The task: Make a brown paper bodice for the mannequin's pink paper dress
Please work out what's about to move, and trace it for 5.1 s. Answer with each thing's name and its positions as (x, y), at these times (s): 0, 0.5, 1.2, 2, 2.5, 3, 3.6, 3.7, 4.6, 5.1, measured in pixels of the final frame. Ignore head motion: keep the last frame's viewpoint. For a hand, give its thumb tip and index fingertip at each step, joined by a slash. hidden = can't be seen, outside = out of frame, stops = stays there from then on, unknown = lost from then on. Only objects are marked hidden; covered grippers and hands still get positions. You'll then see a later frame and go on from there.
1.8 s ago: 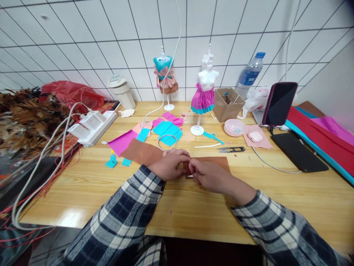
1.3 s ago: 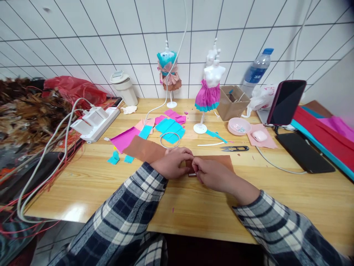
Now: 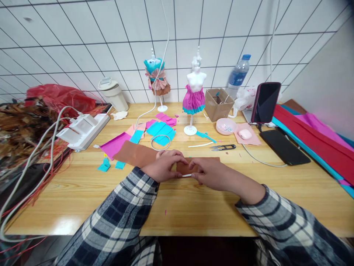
small brown paper rectangle: (195, 164) (195, 167) (195, 167) (201, 165) (203, 165) (200, 163) (195, 164) stops
thin white tape roll: (160, 143) (160, 143) (160, 143) (160, 143) (160, 143) (160, 143) (160, 143) (160, 143) (191, 144) (190, 146)
white tape strip with backing: (187, 175) (191, 176) (194, 176) (202, 175) (203, 176) (197, 175) (194, 171) stops
left hand: (181, 176)/(187, 166) (181, 175)/(186, 165) (188, 172)/(195, 165) (198, 174)/(202, 175) (196, 173)/(202, 171) (195, 172)/(200, 170) (168, 145)/(170, 142) (160, 144)/(160, 141) (187, 158)/(191, 151) (192, 160)/(198, 155)
right hand: (194, 175)/(191, 171) (204, 173)/(204, 169) (204, 174)/(207, 172) (212, 174)/(209, 172) (215, 169)/(213, 168) (214, 180)/(202, 176) (216, 148)/(205, 145) (213, 147)/(203, 146) (198, 156)/(202, 146) (197, 156)/(200, 158)

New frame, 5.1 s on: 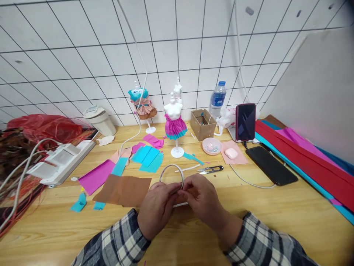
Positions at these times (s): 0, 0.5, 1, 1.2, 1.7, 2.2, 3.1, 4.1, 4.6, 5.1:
small brown paper rectangle: (180, 198) (180, 198) (180, 198) (180, 198) (180, 198) (180, 198) (190, 190) (191, 188) (189, 187) (181, 177)
thin white tape roll: (171, 178) (171, 180) (169, 184) (170, 184) (172, 184) (137, 173) (135, 178) stops
white tape strip with backing: (180, 204) (180, 204) (180, 204) (180, 204) (180, 204) (180, 204) hidden hidden hidden (179, 185)
left hand: (175, 194)/(182, 187) (176, 194)/(182, 188) (174, 195)/(175, 195) (174, 195)/(175, 194) (171, 195)/(174, 194) (150, 175)/(148, 170) (194, 202)/(192, 201) (191, 203)/(202, 199) (192, 204)/(202, 200) (151, 171)/(154, 161)
right hand: (180, 189)/(185, 191) (180, 190)/(185, 192) (183, 191)/(182, 193) (184, 192)/(182, 196) (184, 197)/(181, 199) (203, 192)/(206, 197) (205, 193)/(205, 199) (207, 193)/(214, 192) (205, 194)/(207, 194) (196, 174)/(196, 162)

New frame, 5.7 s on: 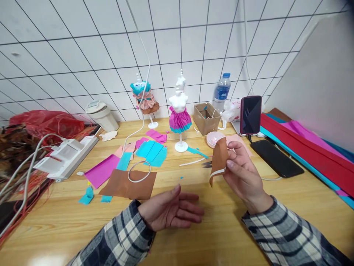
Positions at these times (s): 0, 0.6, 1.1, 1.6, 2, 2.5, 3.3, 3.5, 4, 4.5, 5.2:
small brown paper rectangle: (218, 159) (195, 167) (188, 166) (187, 170) (188, 171) (187, 170) (180, 173) stops
white tape strip with backing: (216, 174) (206, 178) (197, 174) (187, 184) (187, 182) (196, 171) (190, 173) stops
left hand: (178, 182)/(197, 198) (192, 190)/(196, 188) (185, 185)/(185, 190) (183, 183)/(188, 187) (186, 186)/(187, 188) (187, 185)/(187, 191) (190, 190)/(190, 190) (190, 188)/(189, 193) (189, 187)/(189, 193) (189, 190)/(190, 194) (189, 187)/(185, 196)
right hand: (228, 161)/(231, 148) (217, 163)/(218, 156) (215, 160)/(216, 151) (194, 183)/(187, 180) (195, 182)/(188, 179) (191, 187)/(188, 186) stops

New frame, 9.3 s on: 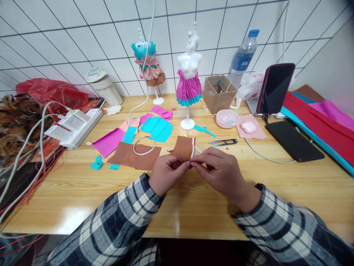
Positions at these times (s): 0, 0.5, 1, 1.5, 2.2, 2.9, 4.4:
small brown paper rectangle: (183, 148) (181, 150) (179, 140) (176, 135) (183, 142) (188, 152) (180, 147)
white tape strip with backing: (193, 148) (192, 150) (199, 147) (232, 135) (224, 186) (225, 173) hidden
left hand: (195, 164)/(194, 164) (194, 166)/(193, 167) (167, 153)/(169, 152) (146, 144)/(149, 153) (155, 152)/(155, 156) (166, 161)/(158, 175) (187, 158)/(184, 160)
right hand: (195, 163)/(192, 162) (196, 163)/(195, 164) (208, 143)/(211, 145) (230, 132)/(231, 137) (202, 153)/(198, 152) (199, 157)/(197, 146) (197, 159)/(195, 159)

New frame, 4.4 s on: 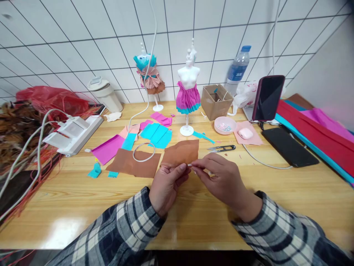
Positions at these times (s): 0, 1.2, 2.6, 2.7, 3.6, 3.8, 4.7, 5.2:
small brown paper rectangle: (180, 154) (185, 155) (181, 158) (181, 158) (186, 154) (184, 154) (159, 143) (169, 147)
white tape strip with backing: hidden (209, 176) hidden hidden hidden (214, 173) (195, 167) (206, 152)
left hand: (188, 165)/(185, 167) (191, 166)/(191, 169) (190, 167)/(186, 169) (189, 167)/(185, 169) (190, 167)/(186, 168) (186, 164)/(182, 165) (168, 152)/(163, 153) (176, 155)/(169, 157)
right hand: (197, 166)/(195, 166) (196, 168)/(194, 169) (193, 169)/(189, 170) (192, 171)/(187, 170) (195, 165)/(194, 168) (199, 159)/(202, 161) (189, 147)/(193, 150) (199, 135)/(200, 140)

